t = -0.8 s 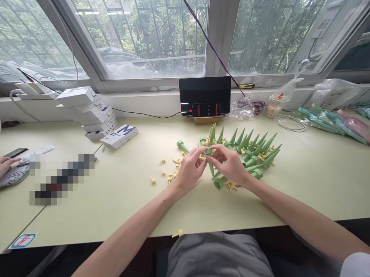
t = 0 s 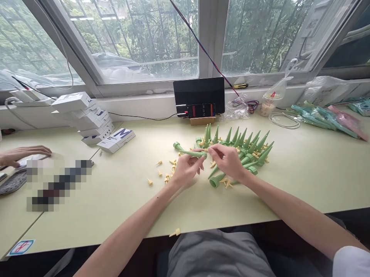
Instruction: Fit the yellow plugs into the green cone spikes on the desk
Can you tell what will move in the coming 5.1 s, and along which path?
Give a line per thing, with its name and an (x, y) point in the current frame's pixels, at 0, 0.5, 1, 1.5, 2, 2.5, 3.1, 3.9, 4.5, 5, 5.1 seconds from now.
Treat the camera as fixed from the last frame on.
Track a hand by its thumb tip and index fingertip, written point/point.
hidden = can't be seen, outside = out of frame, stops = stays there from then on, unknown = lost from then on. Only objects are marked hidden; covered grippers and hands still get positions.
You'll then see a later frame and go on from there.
green cone spike: (195, 154) (188, 148) (190, 147) (190, 148) (190, 148) (191, 151) (195, 152) (195, 154) stops
small yellow plug: hidden hidden hidden hidden (219, 145) (204, 149) (202, 155) stops
left hand: (207, 157)/(208, 154) (202, 151)/(202, 151) (203, 152)/(202, 156) (203, 152)/(200, 160) (203, 152)/(201, 159) (206, 155)/(204, 152) (198, 149)/(200, 158) (200, 149)/(196, 161) (200, 150)/(199, 162) stops
right hand: (210, 149)/(209, 155) (220, 145)/(218, 147) (219, 150)/(214, 154) (218, 151)/(217, 154) (220, 147)/(220, 150) (209, 153)/(207, 154) (205, 156)/(200, 158) (202, 159)/(198, 160) stops

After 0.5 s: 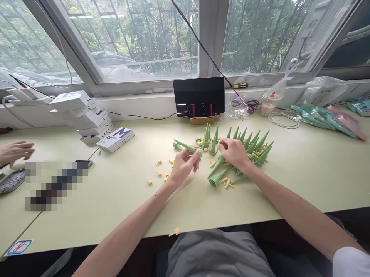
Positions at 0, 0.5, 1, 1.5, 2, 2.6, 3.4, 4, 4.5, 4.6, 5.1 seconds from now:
green cone spike: (188, 148) (190, 147) (190, 148) (190, 147) (191, 151) (194, 152) (195, 154) stops
small yellow plug: hidden hidden hidden (219, 145) (204, 149) (201, 155) (199, 156) stops
left hand: (202, 151)/(201, 150) (203, 152)/(202, 156) (203, 152)/(200, 160) (203, 151)/(200, 158) (205, 155)/(204, 152) (198, 149)/(199, 158) (200, 149)/(196, 161) (200, 150)/(199, 161) stops
right hand: (220, 145)/(218, 147) (219, 150)/(214, 154) (217, 151)/(217, 154) (220, 147)/(220, 150) (209, 152)/(207, 154) (205, 156)/(200, 157) (202, 159)/(198, 160) (203, 159)/(200, 159) (203, 158)/(200, 157) (203, 158)/(200, 158) (202, 160)/(198, 161)

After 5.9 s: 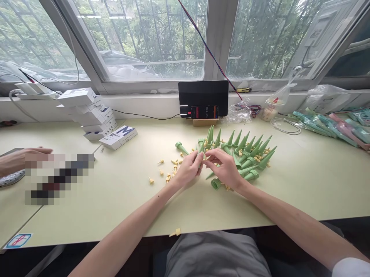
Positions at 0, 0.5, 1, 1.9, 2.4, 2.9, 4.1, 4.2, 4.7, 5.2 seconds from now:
right hand: (204, 160)/(204, 158) (204, 161)/(205, 155) (204, 159)/(205, 169) (204, 162)/(210, 171) (204, 162)/(209, 171) (204, 162)/(211, 172) stops

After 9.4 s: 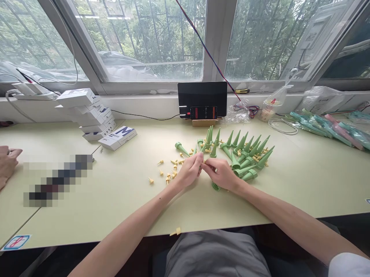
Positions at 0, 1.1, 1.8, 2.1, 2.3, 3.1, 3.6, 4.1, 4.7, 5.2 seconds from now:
small yellow plug: (202, 163) (208, 158) (208, 157) (207, 156) (207, 157) (206, 159) (206, 159) (207, 158) (206, 158) (203, 163)
left hand: (203, 153)/(201, 167) (207, 157)/(208, 162) (207, 156)/(206, 163) (206, 156)/(205, 163) (206, 156)/(205, 165) (205, 156)/(204, 165) (206, 156)/(205, 164) (207, 155)/(206, 163) (207, 155)/(205, 164) (206, 155)/(202, 169)
right hand: (203, 165)/(211, 174) (208, 156)/(211, 166) (207, 157)/(213, 167) (207, 157)/(212, 165) (206, 160)/(210, 167) (204, 161)/(209, 168) (203, 162)/(208, 169) (203, 161)/(206, 168) (203, 162)/(208, 169) (201, 167)/(208, 169)

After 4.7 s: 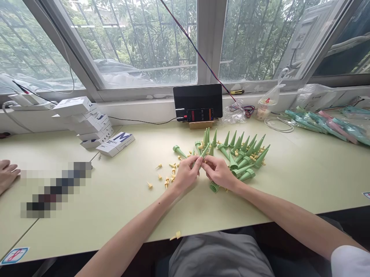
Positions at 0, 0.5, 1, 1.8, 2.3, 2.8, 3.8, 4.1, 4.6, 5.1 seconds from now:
green cone spike: (204, 153) (203, 156) (204, 154) (202, 157) (202, 157) (201, 154) (201, 175) (200, 172) stops
small yellow plug: (203, 160) (201, 165) (201, 162) (204, 159) (204, 158) (204, 156) (210, 154) (208, 153) (207, 155) (205, 156)
left hand: (204, 157)/(203, 166) (204, 157)/(201, 171) (204, 157)/(202, 166) (204, 159)/(202, 161) (203, 159)/(201, 161) (202, 156)/(201, 160) (201, 165)/(190, 173) (193, 155)/(192, 159) (198, 160)/(195, 158) (186, 159)/(190, 156)
right hand: (200, 164)/(206, 171) (199, 170)/(206, 171) (199, 167)/(205, 169) (204, 162)/(207, 168) (203, 161)/(207, 168) (203, 158)/(205, 163) (211, 150)/(209, 158) (210, 152)/(210, 160) (208, 155)/(209, 163) (207, 156)/(207, 165)

